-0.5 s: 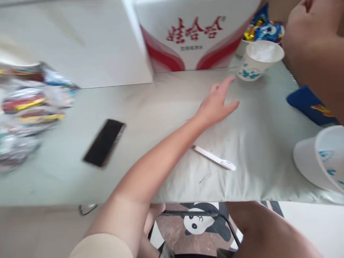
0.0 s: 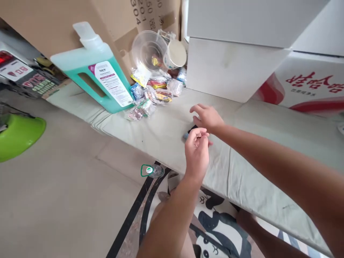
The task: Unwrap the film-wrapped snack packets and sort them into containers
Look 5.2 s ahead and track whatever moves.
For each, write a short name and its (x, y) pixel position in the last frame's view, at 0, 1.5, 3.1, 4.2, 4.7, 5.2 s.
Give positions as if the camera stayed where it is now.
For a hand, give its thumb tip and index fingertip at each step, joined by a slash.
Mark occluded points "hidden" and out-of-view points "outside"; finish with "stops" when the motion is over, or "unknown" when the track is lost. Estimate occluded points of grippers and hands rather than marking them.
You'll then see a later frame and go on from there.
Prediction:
clear plastic bowl: (149, 52) (261, 104) (256, 107) stops
paper cup with teal leaf print: (175, 55) (284, 125) (294, 122) stops
white utility knife: (312, 191) (312, 191) (312, 191) (312, 191) (305, 184) (311, 182)
red-brown and yellow snack packet: (163, 97) (163, 97) (163, 97) (236, 134) (255, 151) (270, 155)
clear plastic film sheet: hidden hidden hidden (240, 135) (279, 155) (308, 161)
left hand: (206, 136)/(206, 134) (231, 132)/(226, 133) (164, 126)/(165, 129) (251, 135)/(240, 132) (286, 149)/(265, 137) (310, 153)/(290, 147)
right hand: (196, 116)/(190, 113) (283, 126)/(271, 108) (152, 93)/(154, 89) (257, 165)/(255, 156) (318, 196)/(310, 195) (326, 192)/(301, 197)

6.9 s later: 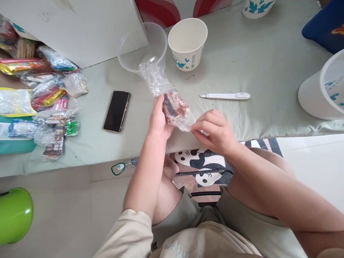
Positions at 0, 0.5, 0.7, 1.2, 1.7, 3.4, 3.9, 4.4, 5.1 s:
red-brown and yellow snack packet: (175, 109) (185, 106) (185, 112) (153, 109) (163, 111) hidden (146, 56) stops
clear plastic film sheet: (164, 93) (180, 87) (187, 85) (166, 113) (155, 101) (116, 132) (156, 126) (174, 115) (173, 114)
left hand: (163, 91)/(172, 96) (188, 108)/(180, 90) (188, 113)/(181, 95) (127, 106)/(143, 103) (149, 110)/(151, 99) (89, 122)/(102, 105) (119, 123)/(136, 107) (140, 112)/(141, 103) (149, 125)/(142, 106)
right hand: (192, 127)/(189, 133) (186, 123)/(194, 117) (187, 116)/(193, 124) (184, 105)/(189, 95) (170, 114)/(167, 110) unknown

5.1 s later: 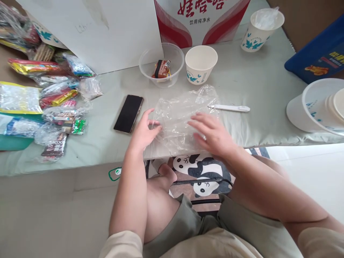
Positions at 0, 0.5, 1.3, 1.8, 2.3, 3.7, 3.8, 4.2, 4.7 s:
clear plastic film sheet: (184, 118) (188, 115) (189, 119) (212, 130) (225, 128) (216, 128) (217, 124) (216, 126) (209, 115)
left hand: (161, 128)/(154, 110) (179, 148)/(178, 138) (165, 145)/(168, 150) (168, 142)/(182, 131) (194, 139)/(198, 141) (194, 133)/(191, 125) (203, 147)/(206, 135) (188, 143)/(194, 146) (177, 140)/(171, 112)
right hand: (197, 130)/(189, 119) (187, 138)/(184, 121) (184, 161)/(184, 136) (235, 137)/(236, 141) unknown

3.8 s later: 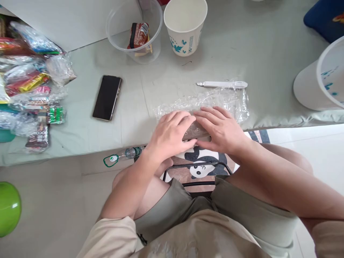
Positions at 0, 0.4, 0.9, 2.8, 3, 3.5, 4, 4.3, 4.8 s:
clear plastic film sheet: (203, 108) (203, 110) (191, 96) (173, 111) (170, 110) (162, 101) (167, 103) (180, 103) (175, 106)
left hand: (188, 134)/(191, 121) (171, 131)/(179, 134) (155, 127)/(151, 95) (147, 98)/(135, 75) (151, 97)/(144, 82) (141, 95)/(116, 77) (144, 97)/(126, 81) (149, 96)/(162, 101) (157, 107)/(156, 106)
right hand: (197, 137)/(192, 119) (187, 135)/(183, 125) (191, 106)/(196, 110) (192, 107)/(201, 71) (185, 107)/(195, 74) (177, 106)/(184, 108) (173, 108)/(183, 111) (175, 108)/(184, 110) (176, 108)/(180, 104)

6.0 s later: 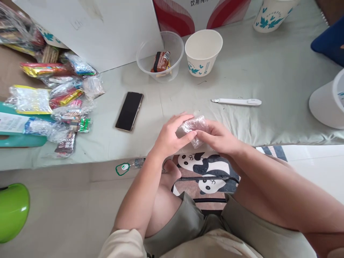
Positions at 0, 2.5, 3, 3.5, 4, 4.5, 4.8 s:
clear plastic film sheet: (194, 128) (193, 46) hidden hidden hidden hidden hidden
film-wrapped white and brown snack packet: (69, 113) (69, 113) (69, 113) (69, 113) (95, 113) (130, 115) (168, 118)
left hand: (194, 132)/(194, 119) (170, 127)/(176, 128) (163, 123)/(168, 124) (47, 137)/(75, 147) (43, 143)/(65, 152) (119, 117)/(117, 112) (171, 113)/(168, 102)
right hand: (192, 133)/(191, 136) (205, 37)/(214, 37) unknown

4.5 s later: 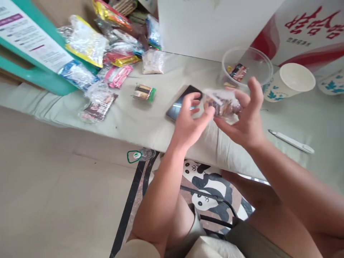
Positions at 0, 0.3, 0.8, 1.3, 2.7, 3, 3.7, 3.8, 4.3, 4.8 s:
white utility knife: (292, 142) (292, 142) (292, 142) (292, 142) (283, 133) (275, 134) (277, 133) (281, 134) (309, 140) (309, 140)
film-wrapped white and brown snack packet: (196, 109) (245, 130) (257, 140) (260, 136) (247, 122) (247, 120) (230, 116) (241, 123) (245, 132) (244, 143)
left hand: (209, 107)/(202, 100) (253, 126)/(242, 112) (276, 127)/(264, 128) (284, 144)/(263, 127) (267, 124)/(255, 119) (269, 123)/(249, 113) (247, 108)/(236, 101) (253, 117)/(249, 111) (259, 115)/(244, 118) (272, 124)/(251, 124)

